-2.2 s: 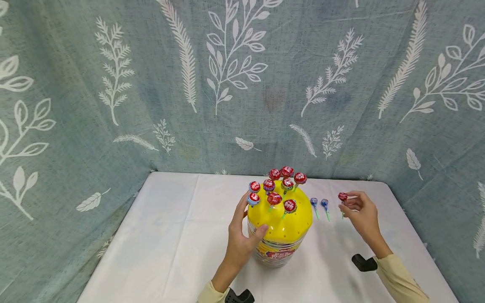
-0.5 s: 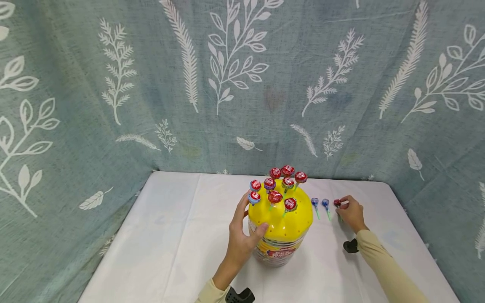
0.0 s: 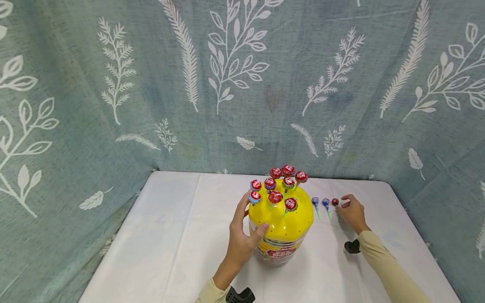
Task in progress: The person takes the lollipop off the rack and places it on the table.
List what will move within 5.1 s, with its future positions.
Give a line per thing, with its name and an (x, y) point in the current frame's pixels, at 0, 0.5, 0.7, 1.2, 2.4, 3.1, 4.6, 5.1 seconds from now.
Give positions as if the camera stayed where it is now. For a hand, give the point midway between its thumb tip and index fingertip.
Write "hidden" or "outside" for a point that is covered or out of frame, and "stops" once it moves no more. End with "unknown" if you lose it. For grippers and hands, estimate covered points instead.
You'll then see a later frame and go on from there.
red-wrapped lollipop: (302, 177) (302, 177) (302, 177) (302, 177) (302, 177) (300, 178) (310, 172) (324, 175)
right hand: (329, 204) (332, 199) (334, 197) (330, 189) (299, 181) (290, 180) (300, 175) (313, 178)

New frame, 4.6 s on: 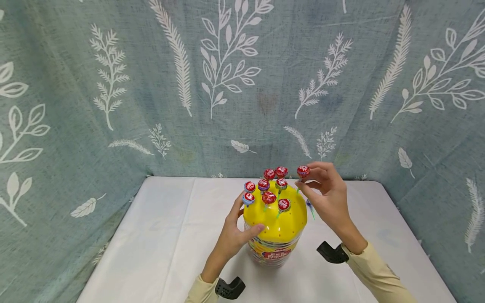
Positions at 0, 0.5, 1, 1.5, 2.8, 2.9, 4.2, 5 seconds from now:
red-wrapped lollipop: (303, 173) (316, 175) (325, 178) (334, 183) (344, 193) (344, 195) (340, 205) (339, 207)
right hand: (293, 176) (306, 178) (315, 182) (324, 186) (336, 195) (336, 196) (335, 209) (335, 205)

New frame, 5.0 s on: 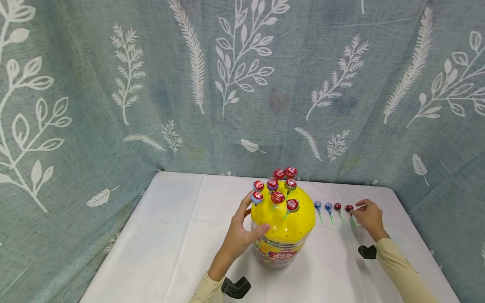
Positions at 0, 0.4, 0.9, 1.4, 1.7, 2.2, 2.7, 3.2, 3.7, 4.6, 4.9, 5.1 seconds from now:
green and red lollipop: (293, 206) (293, 206) (293, 206) (293, 206) (293, 206) (293, 206) (290, 207) (291, 205) (301, 197) (335, 186) (343, 185) (349, 186)
right hand: (344, 208) (343, 199) (333, 196) (322, 192) (315, 194) (296, 202) (277, 208) (277, 205) (288, 198) (321, 189) (330, 187) (335, 188)

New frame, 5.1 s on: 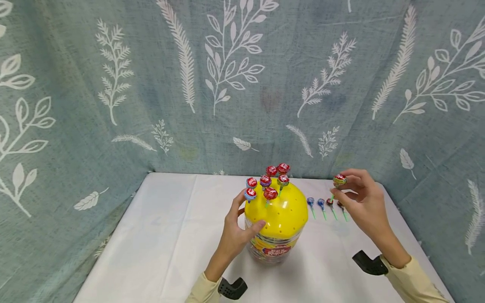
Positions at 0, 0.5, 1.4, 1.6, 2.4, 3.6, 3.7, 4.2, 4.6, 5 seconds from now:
green and red lollipop: (339, 181) (353, 184) (361, 193) (362, 195) (355, 206) stops
right hand: (327, 183) (339, 184) (348, 192) (349, 196) (346, 207) (346, 201) (345, 199) (352, 193) (342, 190) (330, 188)

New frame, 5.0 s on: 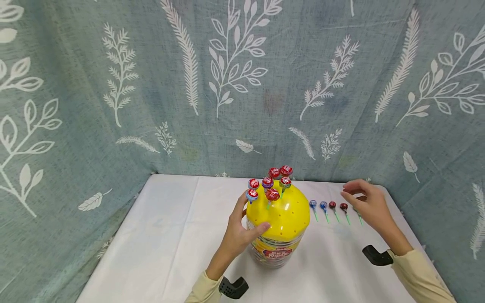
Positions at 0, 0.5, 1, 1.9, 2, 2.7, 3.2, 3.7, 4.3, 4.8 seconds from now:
green and red lollipop: (285, 183) (285, 183) (285, 183) (283, 183) (283, 183) (287, 179) (304, 175) (315, 180) (324, 192) (322, 203)
right hand: (333, 190) (317, 191) (292, 189) (273, 185) (273, 184) (277, 181) (293, 177) (304, 183) (312, 194) (310, 205)

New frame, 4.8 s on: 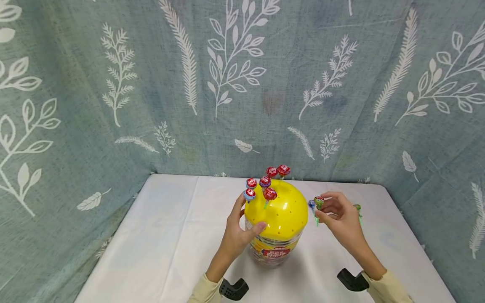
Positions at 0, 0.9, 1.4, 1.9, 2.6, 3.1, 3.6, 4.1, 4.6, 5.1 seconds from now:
green and red lollipop: (319, 203) (306, 227) (305, 233) stops
right hand: (307, 204) (295, 227) (295, 233) (297, 233) (303, 221) (305, 204) (305, 192) (300, 184) (286, 175) (273, 172)

